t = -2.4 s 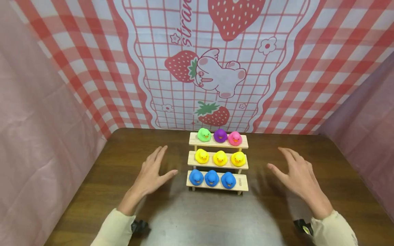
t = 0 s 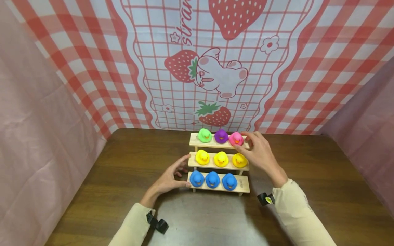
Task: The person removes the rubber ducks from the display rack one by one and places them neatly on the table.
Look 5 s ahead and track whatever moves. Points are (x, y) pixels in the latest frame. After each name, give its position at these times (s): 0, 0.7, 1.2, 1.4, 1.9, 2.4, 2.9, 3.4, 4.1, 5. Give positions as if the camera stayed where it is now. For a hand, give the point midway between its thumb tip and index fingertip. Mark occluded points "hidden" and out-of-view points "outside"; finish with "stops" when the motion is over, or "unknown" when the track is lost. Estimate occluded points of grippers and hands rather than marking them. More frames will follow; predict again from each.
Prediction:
pink rubber duck: (236, 139) (236, 139) (240, 138) (244, 139) (254, 139) (265, 144) (265, 150) (260, 156) (258, 159) (257, 160)
right hand: (241, 140) (240, 139) (243, 138) (247, 138) (257, 140) (268, 145) (268, 151) (265, 156) (262, 160) (264, 160)

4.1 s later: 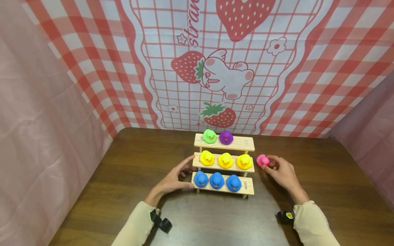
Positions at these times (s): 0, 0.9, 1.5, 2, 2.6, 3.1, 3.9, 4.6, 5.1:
right hand: (267, 162) (269, 162) (271, 150) (262, 141) (250, 134) (240, 132) (231, 136) stops

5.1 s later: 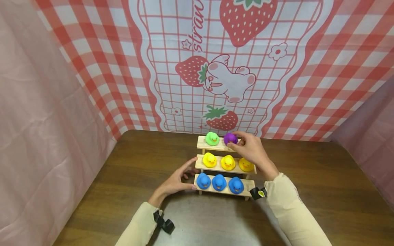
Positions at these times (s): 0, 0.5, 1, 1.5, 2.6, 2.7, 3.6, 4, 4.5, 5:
purple rubber duck: (231, 139) (236, 139) (244, 138) (258, 139) (278, 148) (278, 149) (280, 161) (279, 164) stops
right hand: (233, 139) (238, 138) (247, 138) (261, 139) (280, 147) (282, 149) (282, 160) (282, 163) stops

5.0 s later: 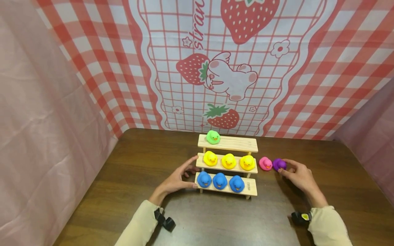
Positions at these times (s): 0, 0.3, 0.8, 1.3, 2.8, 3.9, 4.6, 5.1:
right hand: (283, 165) (284, 163) (283, 154) (273, 146) (241, 132) (221, 134) stops

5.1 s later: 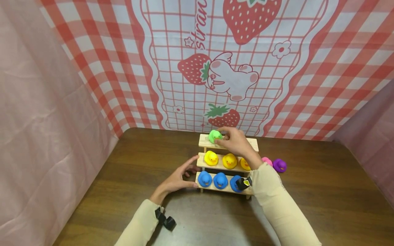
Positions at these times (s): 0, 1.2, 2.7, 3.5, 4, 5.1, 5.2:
green rubber duck: (215, 137) (239, 135) (284, 143) (294, 155) (297, 162) (295, 166) (295, 166)
right hand: (219, 136) (242, 134) (288, 142) (297, 154) (299, 160) (298, 165) (298, 165)

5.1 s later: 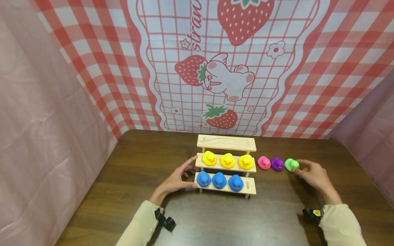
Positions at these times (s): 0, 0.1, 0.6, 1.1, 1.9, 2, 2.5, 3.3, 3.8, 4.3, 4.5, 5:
yellow rubber duck: (246, 162) (246, 162) (246, 162) (246, 162) (246, 162) (246, 162) (246, 162) (247, 162) (246, 162) (246, 161) (247, 161) (255, 159)
right hand: (296, 164) (296, 164) (297, 165) (295, 155) (274, 149) (271, 150) (260, 154) (250, 159) (250, 160) (249, 161) (250, 161) (258, 160)

